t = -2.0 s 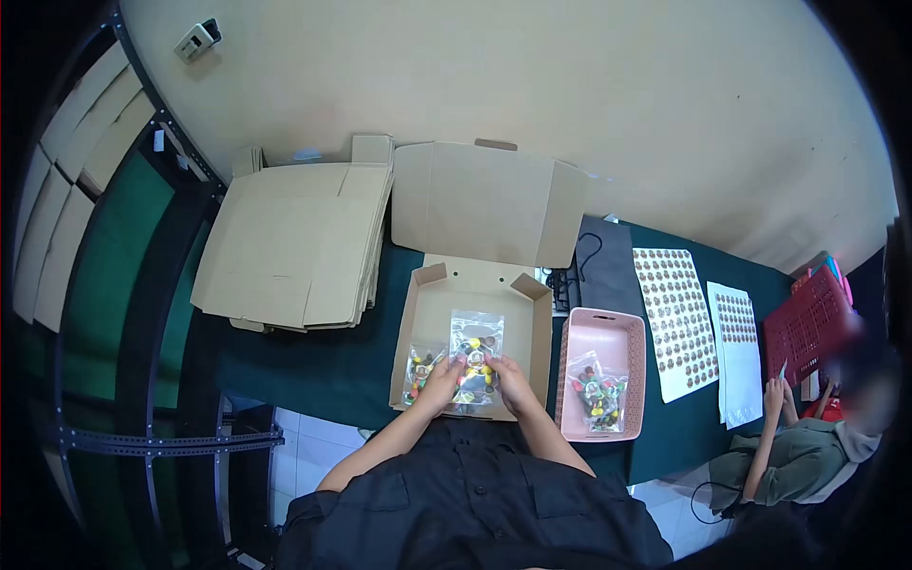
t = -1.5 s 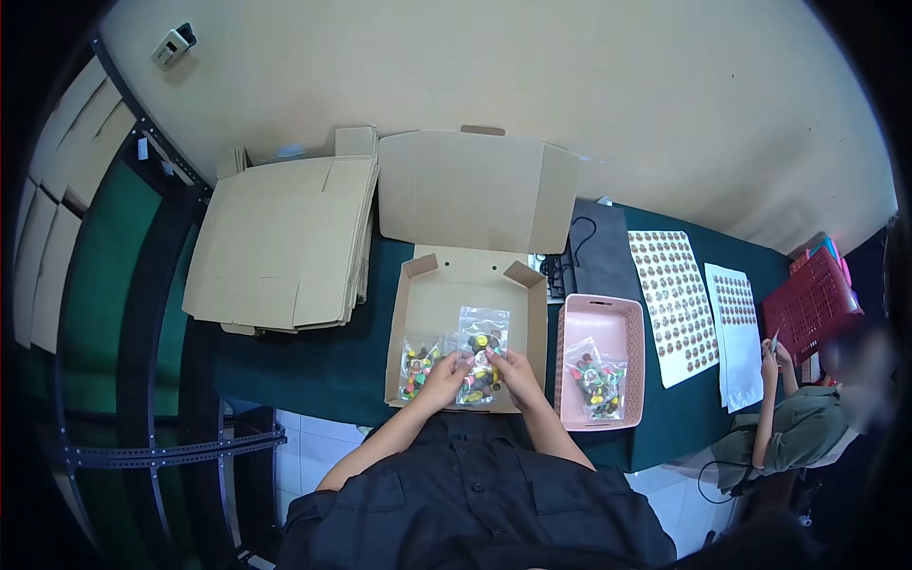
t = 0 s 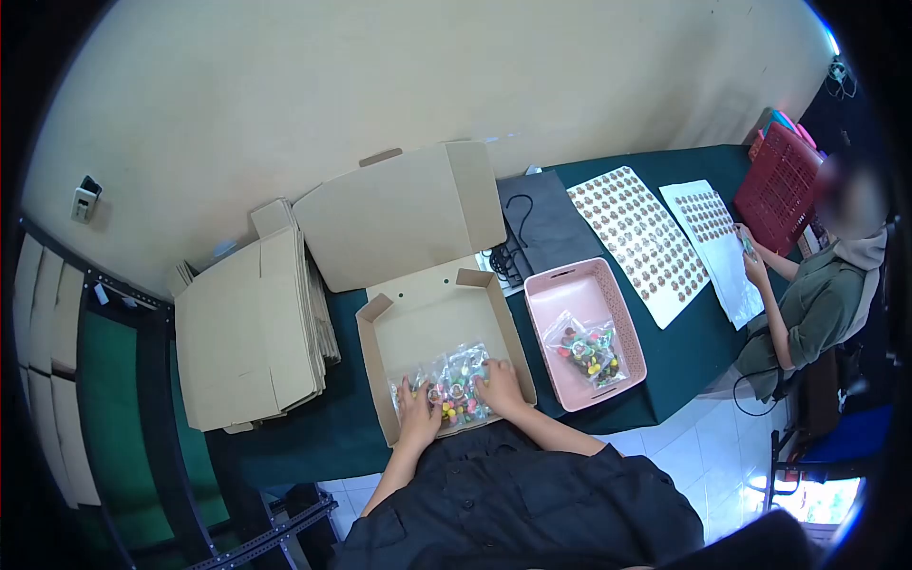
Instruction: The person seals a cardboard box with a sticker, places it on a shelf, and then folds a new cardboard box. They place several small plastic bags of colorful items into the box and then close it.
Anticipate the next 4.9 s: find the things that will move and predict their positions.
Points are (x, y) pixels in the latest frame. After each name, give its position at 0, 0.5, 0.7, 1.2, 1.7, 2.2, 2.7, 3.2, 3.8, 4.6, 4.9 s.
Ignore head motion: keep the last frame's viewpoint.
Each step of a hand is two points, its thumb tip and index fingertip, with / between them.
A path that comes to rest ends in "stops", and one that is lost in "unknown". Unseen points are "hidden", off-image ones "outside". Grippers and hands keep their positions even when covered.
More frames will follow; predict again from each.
clear plastic bag of colorful items: (463, 382) (463, 387) (468, 386) (468, 401) stops
clear plastic bag of colorful items: (579, 346) (579, 346) (579, 346) (584, 349) (452, 345) (445, 356) (434, 367) (433, 370) (443, 375) stops
left hand: (438, 403)/(425, 384) (434, 409)/(422, 398) (434, 409)/(424, 402) (396, 381)/(397, 375) (441, 362)/(441, 345) (433, 363)/(434, 358) (421, 370)/(423, 365) (428, 383)/(412, 363) (449, 395)/(414, 358) (426, 386)/(427, 370) (439, 390)/(427, 365)
right hand: (480, 380)/(485, 366) (480, 390)/(487, 372) (494, 376)/(494, 357) (578, 356)/(593, 334) (461, 353)/(459, 341) (452, 359)/(444, 360) (445, 371)/(437, 372) (445, 377)/(436, 365) (450, 369)/(441, 367) (448, 382)/(438, 372) (446, 383)/(440, 373)

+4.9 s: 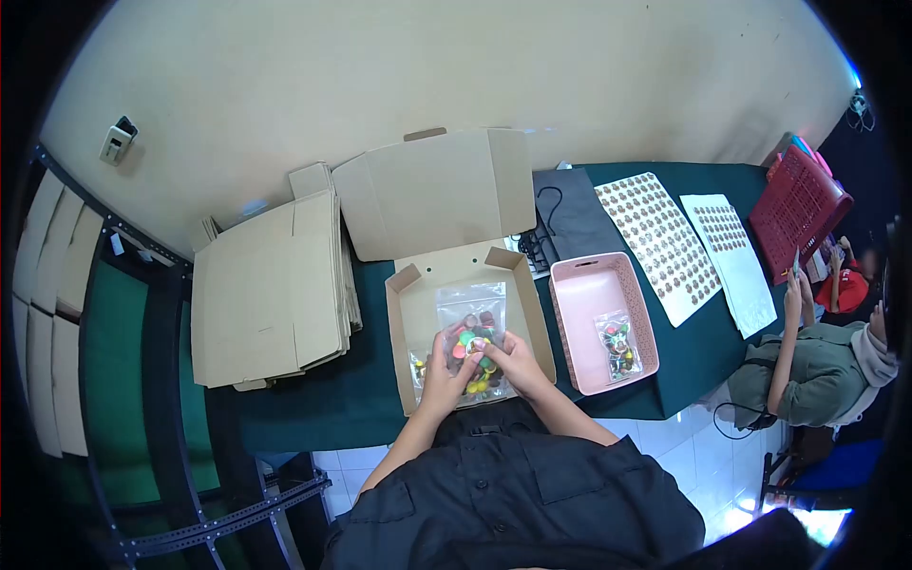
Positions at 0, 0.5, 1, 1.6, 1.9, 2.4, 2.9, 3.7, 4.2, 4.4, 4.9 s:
clear plastic bag of colorful items: (473, 339) (475, 337) (487, 343) (478, 355) (479, 369) (478, 343) (480, 353) (454, 361) (524, 340) (519, 353) (508, 355)
left hand: (472, 353)/(461, 328) (473, 352)/(460, 330) (490, 363)/(471, 336) (486, 360)/(477, 344) (459, 349)/(464, 343) (479, 345)/(471, 320) (473, 348)/(472, 343) (443, 343)/(443, 329) (441, 383)/(432, 370) (443, 385)/(435, 373) (447, 387)/(438, 374)
right hand: (479, 346)/(472, 338) (485, 340)/(475, 337) (494, 342)/(484, 341) (498, 341)/(494, 340) (495, 350)/(485, 353) (489, 338)/(480, 327) (489, 338)/(488, 335) (482, 356)/(469, 357) (525, 354)/(534, 316) (520, 367)/(530, 327) (502, 366)/(503, 345)

